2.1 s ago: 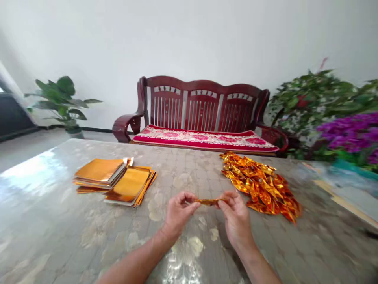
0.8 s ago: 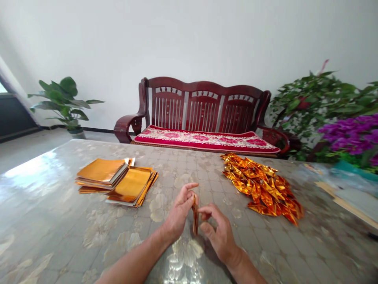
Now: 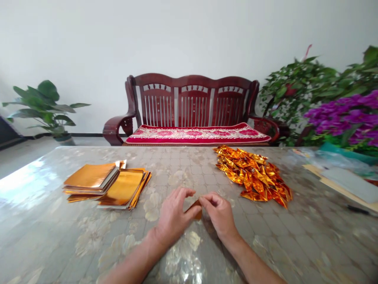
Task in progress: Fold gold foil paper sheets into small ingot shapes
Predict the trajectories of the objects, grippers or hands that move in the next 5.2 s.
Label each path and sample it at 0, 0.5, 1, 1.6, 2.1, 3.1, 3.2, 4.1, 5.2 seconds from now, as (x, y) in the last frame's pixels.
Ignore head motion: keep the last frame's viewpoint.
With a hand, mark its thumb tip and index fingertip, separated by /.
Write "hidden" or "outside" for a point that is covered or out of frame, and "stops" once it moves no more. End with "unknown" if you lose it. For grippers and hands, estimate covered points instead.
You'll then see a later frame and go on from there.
folded gold foil paper: (197, 210) (195, 208) (196, 209) (197, 211) (194, 213) (199, 207) (197, 207) (198, 216) (203, 204)
left hand: (198, 205)/(196, 196) (196, 204)/(194, 203) (198, 202)/(194, 202) (200, 202)/(196, 200) (199, 201)/(195, 206) (195, 203)/(197, 204) (196, 202)/(198, 204) (200, 204)/(201, 210) (196, 199)/(202, 195)
right hand: (200, 197)/(200, 203) (199, 197)/(197, 200) (201, 195)/(198, 198) (202, 198)/(201, 202) (202, 202)/(201, 209) (205, 197)/(206, 206) (201, 198)/(202, 208) (200, 196)/(197, 199) (212, 189)/(212, 195)

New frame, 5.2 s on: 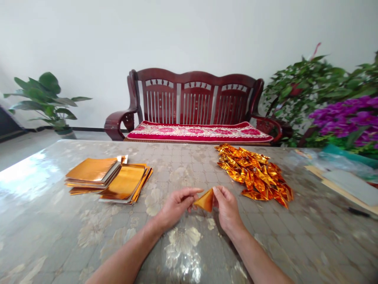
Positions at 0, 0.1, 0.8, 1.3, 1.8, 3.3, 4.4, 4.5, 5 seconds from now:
folded gold foil paper: (205, 201) (206, 202) (200, 195) (197, 197) (196, 200) stops
left hand: (198, 196)/(203, 192) (199, 201)/(206, 197) (188, 193)/(190, 194) (187, 194)/(189, 196) (188, 197)/(190, 199) (185, 203)/(197, 205) (193, 204)/(196, 206) (193, 204)/(196, 207) (194, 202)/(197, 202)
right hand: (213, 186)/(213, 193) (213, 187)/(213, 193) (212, 191)/(215, 190) (211, 200)/(204, 200) (210, 202)/(202, 199) (205, 208)/(196, 207) (205, 205)/(197, 206) stops

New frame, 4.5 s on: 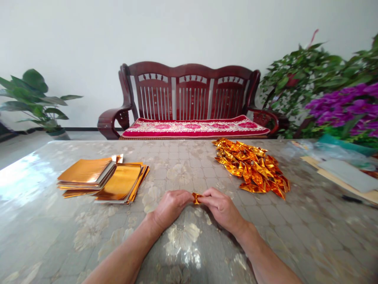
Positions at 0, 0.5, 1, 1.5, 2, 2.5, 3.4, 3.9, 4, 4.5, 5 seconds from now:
left hand: (191, 200)/(195, 203) (192, 199)/(195, 198) (191, 198)/(196, 195) (187, 203)/(194, 205) (187, 200)/(196, 199) (191, 196)/(194, 197) (192, 194)/(194, 197) (193, 194)/(195, 198) (193, 195)/(195, 198) (192, 197)/(196, 200) (194, 200)/(198, 205)
right hand: (203, 201)/(195, 202) (203, 200)/(194, 200) (205, 197)/(196, 195) (210, 206)/(202, 202) (210, 202)/(199, 198) (203, 198)/(196, 196) (201, 195)/(200, 198) (202, 195)/(200, 201) (201, 195)/(200, 201) (201, 198)/(196, 201) (203, 200)/(197, 205)

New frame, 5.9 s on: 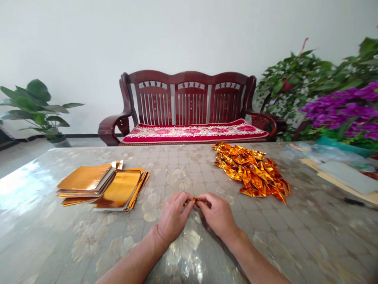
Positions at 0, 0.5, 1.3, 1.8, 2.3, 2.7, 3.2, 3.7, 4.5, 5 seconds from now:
left hand: (191, 201)/(193, 203) (192, 200)/(195, 203) (193, 201)/(195, 205) (191, 199)/(193, 203) (192, 200)/(193, 204) (193, 201)/(194, 207) (193, 202)/(194, 207) (190, 198)/(192, 202) (183, 199)/(191, 197) (185, 202)/(193, 201)

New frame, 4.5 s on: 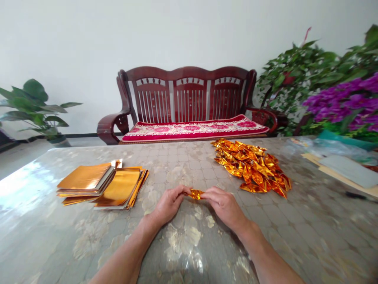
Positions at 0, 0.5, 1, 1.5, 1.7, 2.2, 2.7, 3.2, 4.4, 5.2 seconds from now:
left hand: (183, 196)/(191, 194) (185, 199)/(194, 198) (189, 200)/(194, 202) (189, 200)/(192, 202) (192, 202)/(194, 205) (192, 194)/(191, 195) (193, 197)/(195, 200) (194, 200)/(197, 206) (188, 194)/(191, 193) (183, 192)/(192, 188)

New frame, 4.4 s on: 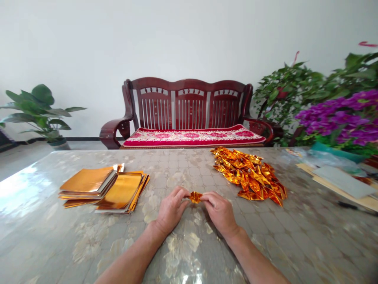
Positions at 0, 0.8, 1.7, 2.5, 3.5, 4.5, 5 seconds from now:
left hand: (188, 200)/(191, 198) (183, 197)/(192, 194) (185, 198)/(189, 197) (182, 199)/(190, 198) (182, 193)/(183, 191) (182, 191)/(179, 190) (180, 191)/(178, 188)
right hand: (206, 200)/(199, 201) (208, 199)/(202, 197) (207, 201)/(200, 197) (206, 201)/(202, 196) (205, 198)/(207, 196) (204, 201)/(201, 201) (201, 203)/(200, 194)

